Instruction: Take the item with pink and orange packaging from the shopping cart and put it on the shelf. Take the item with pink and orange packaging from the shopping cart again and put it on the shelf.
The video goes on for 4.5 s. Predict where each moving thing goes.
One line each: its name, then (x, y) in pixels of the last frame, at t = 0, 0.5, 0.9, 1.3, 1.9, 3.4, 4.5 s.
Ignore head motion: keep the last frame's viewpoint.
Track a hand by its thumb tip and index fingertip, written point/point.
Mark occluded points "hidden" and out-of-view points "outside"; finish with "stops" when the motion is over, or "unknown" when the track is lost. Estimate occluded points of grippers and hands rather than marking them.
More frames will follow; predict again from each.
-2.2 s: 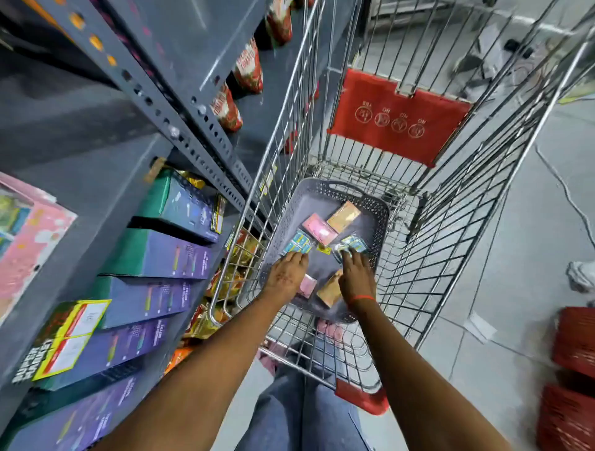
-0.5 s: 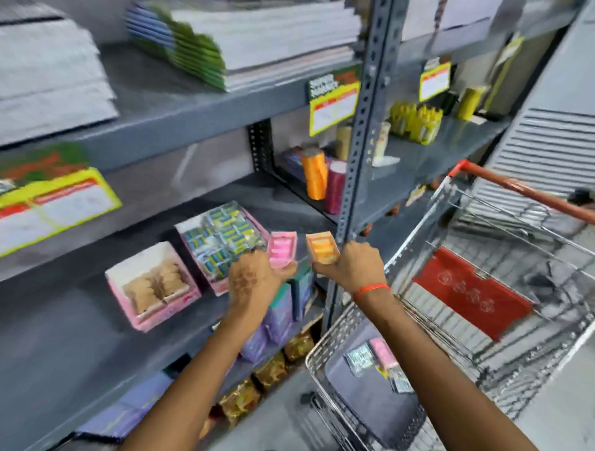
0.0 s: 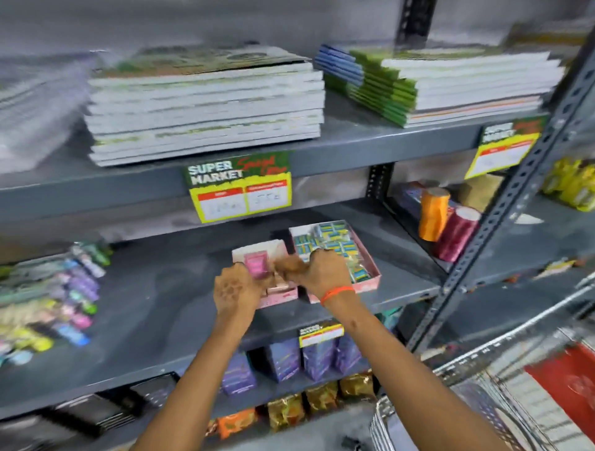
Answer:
pink eraser pack: (257, 264) (247, 270) (250, 268) (246, 274) stops
orange eraser pack: (287, 266) (273, 264) (271, 264) (272, 266) stops
pink eraser pack: hidden hidden hidden hidden hidden (474, 418) (344, 265)
orange eraser pack: hidden hidden hidden hidden hidden outside (384, 270)
left hand: (275, 274)/(244, 279) (261, 280)/(239, 274) (253, 283)/(250, 261) (294, 274)/(291, 258) (463, 375)/(465, 364) (450, 402)/(455, 389) (356, 286)/(319, 278)
right hand: (284, 272)/(313, 269) (277, 281)/(286, 277) (296, 280)/(282, 268) (319, 269)/(323, 255) (493, 384)/(519, 373) outside (365, 284)/(396, 289)

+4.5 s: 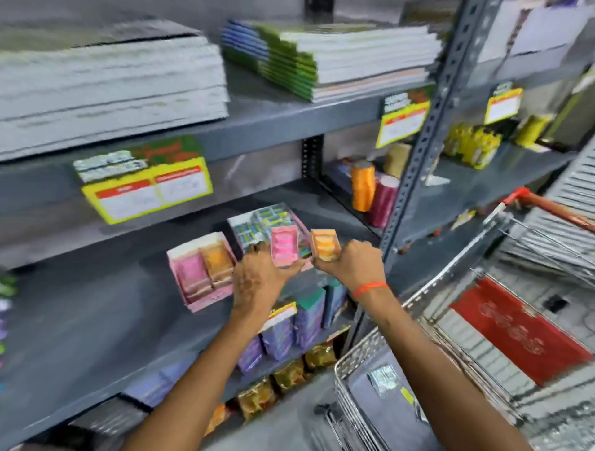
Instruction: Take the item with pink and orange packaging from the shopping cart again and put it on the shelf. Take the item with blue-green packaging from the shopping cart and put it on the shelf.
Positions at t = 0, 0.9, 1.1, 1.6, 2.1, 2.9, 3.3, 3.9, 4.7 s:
pink eraser pack: (284, 245) (186, 263) stops
orange eraser pack: (324, 245) (217, 253) (217, 251) (215, 256) stops
blue-green eraser pack: (383, 378) (383, 378) (383, 378) (383, 378) (383, 378) (390, 374) (388, 374) (415, 365) (295, 250)
blue-green eraser pack: (420, 412) hidden hidden hidden hidden (422, 414) (415, 416) (430, 399) (334, 245)
left hand: (300, 264)/(264, 262) (193, 279)/(180, 264) (195, 277)/(182, 263) (275, 266)/(268, 251) (402, 340)/(402, 328) (382, 392)/(376, 368) (388, 396)/(372, 372) (419, 388)/(395, 356) (313, 266)/(278, 253)
right hand: (308, 260)/(338, 260) (228, 274)/(229, 257) (236, 263)/(229, 252) (307, 258)/(322, 236) (437, 348)/(461, 335) (446, 412)/(445, 399) (439, 413)/(437, 407) (425, 404)/(448, 408) (327, 260)/(354, 255)

